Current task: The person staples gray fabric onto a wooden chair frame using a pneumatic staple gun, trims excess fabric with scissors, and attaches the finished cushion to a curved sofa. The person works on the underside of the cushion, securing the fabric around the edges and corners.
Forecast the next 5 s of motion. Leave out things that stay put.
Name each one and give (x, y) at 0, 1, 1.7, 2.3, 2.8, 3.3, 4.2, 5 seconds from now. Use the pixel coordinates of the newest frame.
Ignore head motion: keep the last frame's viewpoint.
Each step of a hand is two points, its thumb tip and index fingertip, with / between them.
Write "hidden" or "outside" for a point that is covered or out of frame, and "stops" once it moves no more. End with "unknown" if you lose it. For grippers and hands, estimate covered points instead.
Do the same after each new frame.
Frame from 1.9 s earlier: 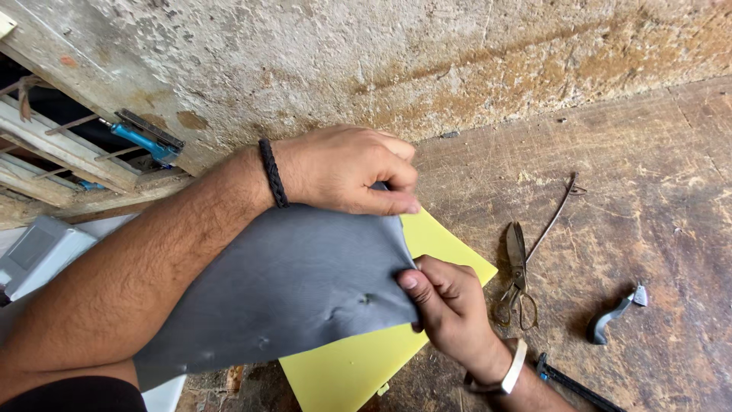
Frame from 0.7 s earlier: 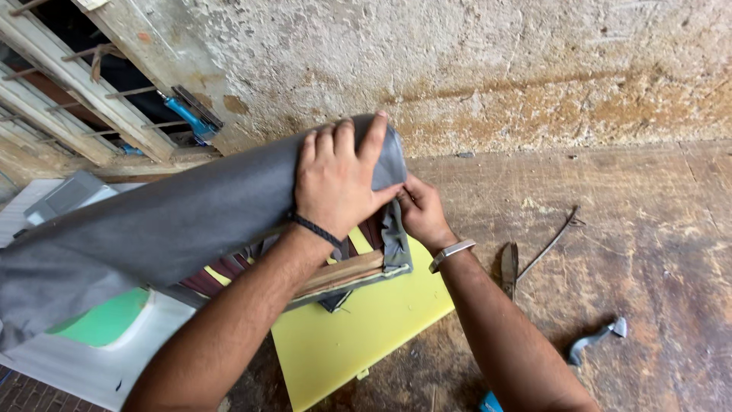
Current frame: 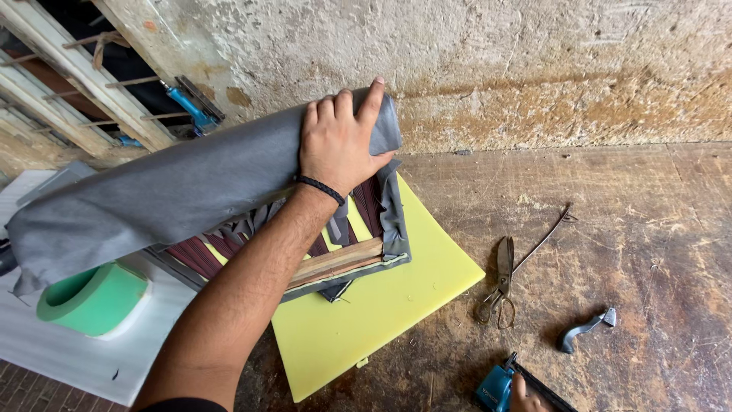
gray upholstered cushion: (240, 206) (237, 204) (234, 227) (161, 246) (97, 248) (123, 237) (140, 233) (128, 231)
blue pneumatic staple gun: (509, 391) (388, 223) (428, 307) (301, 335) stops
left hand: (388, 154)/(379, 77) (376, 155)/(374, 86) (331, 188)/(314, 115) outside/(56, 231) (44, 296)/(42, 230) (73, 255)/(69, 245) (64, 259)/(54, 207) (25, 240)/(81, 201)
right hand: (499, 386)/(519, 390) (406, 216)/(405, 226) (416, 320)/(423, 289) (216, 136)/(246, 108) (41, 277)/(63, 231) (148, 267)/(129, 289) (155, 268)/(157, 273) (126, 279)/(129, 297)

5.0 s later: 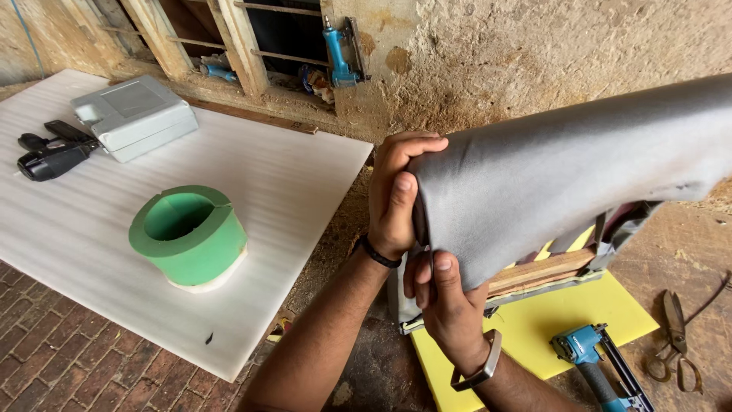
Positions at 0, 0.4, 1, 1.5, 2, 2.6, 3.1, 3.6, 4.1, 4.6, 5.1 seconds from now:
gray upholstered cushion: (543, 206) (542, 212) (579, 227) (578, 204) (578, 217) (608, 221) (642, 231) (638, 225) (626, 213) (578, 215) (608, 205)
blue pneumatic staple gun: (597, 366) (597, 366) (597, 366) (593, 345) (469, 350) (501, 343) (626, 399) stops
left hand: (405, 181)/(440, 146) (401, 195)/(424, 142) (443, 231)/(429, 150) (437, 215)/(420, 131) (433, 218)/(422, 134) (432, 228)/(431, 151) (540, 189)/(507, 139) (670, 143)/(610, 129) outside outside/(692, 102) (630, 175)/(698, 76)
right hand: (446, 261)/(423, 283) (419, 262)/(405, 267) (457, 275)/(449, 261) (571, 364)/(604, 355) (468, 317)/(460, 325) (491, 332)/(477, 329) (597, 310)/(594, 298) outside outside (722, 203)/(667, 175) (573, 194)/(549, 212)

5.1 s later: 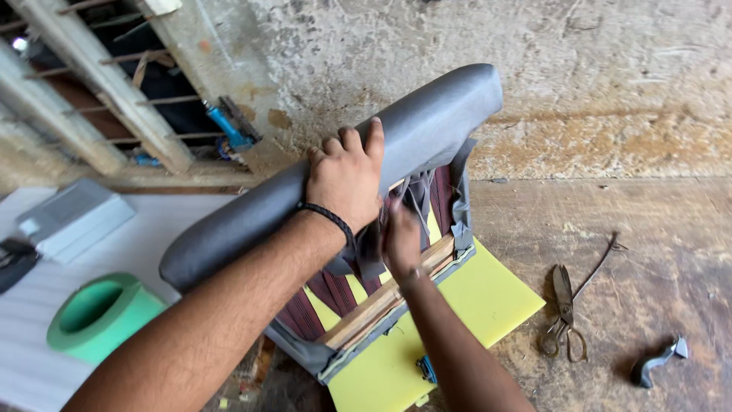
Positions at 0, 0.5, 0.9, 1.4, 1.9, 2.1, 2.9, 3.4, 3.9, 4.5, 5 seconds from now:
gray upholstered cushion: (355, 223) (372, 214) (380, 211) (389, 216) (383, 222) (376, 215) (374, 217) (379, 217) (382, 227) (399, 225) (380, 240)
blue pneumatic staple gun: (427, 368) (466, 351) (512, 255) (466, 276) (475, 321) (475, 321) (459, 331) (510, 265) (486, 232) (462, 337) (462, 337)
left hand: (374, 193)/(371, 115) (366, 196)/(368, 120) (365, 196)/(373, 123) (374, 200)/(389, 127) (473, 107)/(462, 89) (470, 114)/(463, 89) (453, 153)/(480, 95) (453, 150)/(487, 92) (427, 196)/(451, 115) (350, 230)/(310, 174) (361, 247)/(380, 195)
right hand: (399, 206)/(387, 226) (453, 373)/(463, 356) (442, 249)/(414, 240) (440, 272)/(435, 281) (501, 185)/(463, 192) (505, 154)/(476, 136) (442, 361)/(448, 332) (496, 258)/(476, 255) (493, 227)/(467, 223) (389, 254)/(354, 266) (377, 255)/(370, 232)

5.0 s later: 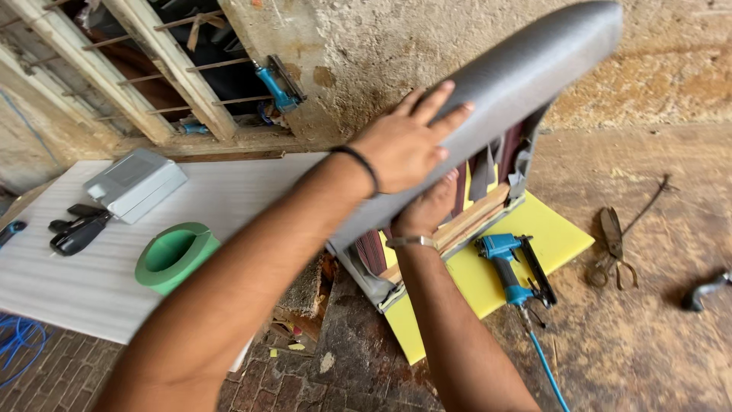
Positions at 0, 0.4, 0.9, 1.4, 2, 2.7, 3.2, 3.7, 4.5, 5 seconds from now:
gray upholstered cushion: (457, 154) (441, 142) (451, 135) (465, 140) (465, 150) (511, 224) (452, 284) (458, 293) (466, 287) (460, 307)
blue pneumatic staple gun: (512, 269) (512, 269) (509, 242) (450, 246) (525, 252) (627, 326) (627, 326) (627, 326) hidden hidden
left hand: (445, 155)/(462, 107) (383, 177)/(395, 97) (380, 164)/(393, 88) (379, 165)/(401, 100) (388, 178)/(413, 104) (441, 341)/(374, 280) (314, 358)/(322, 347) (376, 341)/(354, 316) (398, 291)/(374, 273) (338, 265)/(364, 252)
right hand: (452, 172)/(442, 155) (435, 174)/(424, 188) (486, 256)/(502, 248) (441, 224)/(410, 219) (503, 271)/(507, 257) outside/(722, 71) (609, 336)/(607, 322) (544, 334)/(559, 293) (519, 196)/(504, 192) (580, 223)/(529, 224)

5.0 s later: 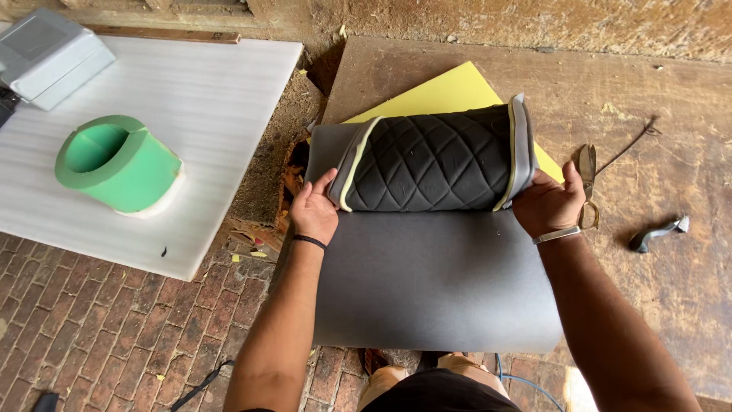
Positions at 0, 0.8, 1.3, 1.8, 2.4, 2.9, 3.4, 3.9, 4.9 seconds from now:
gray upholstered cushion: (429, 235) (422, 270) (425, 253) (419, 230) (394, 205) (212, 331) outside outside outside
left hand: (302, 181)/(332, 169) (349, 313)/(331, 260) (344, 380)/(338, 358) (393, 342)/(385, 346) (373, 327)/(385, 318) outside outside outside outside
right hand: (571, 159)/(517, 154) (506, 305)/(503, 297) (466, 206)/(472, 181) (411, 120)/(425, 125) (372, 98)/(380, 102) (141, 205)/(169, 197) outside outside outside

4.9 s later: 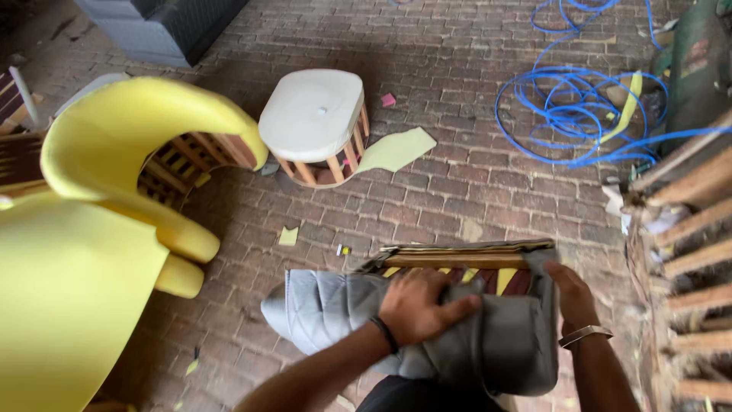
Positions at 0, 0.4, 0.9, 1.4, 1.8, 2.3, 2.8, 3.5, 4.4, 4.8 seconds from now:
gray upholstered cushion: (440, 320) (469, 149) (475, 39) outside outside outside outside outside outside outside
left hand: (471, 303)/(441, 293) (487, 125)/(482, 129) (451, 34)/(440, 56) outside outside outside outside outside outside outside
right hand: (556, 265)/(543, 262) (516, 127)/(513, 122) (492, 26)/(491, 27) outside outside outside outside outside outside outside

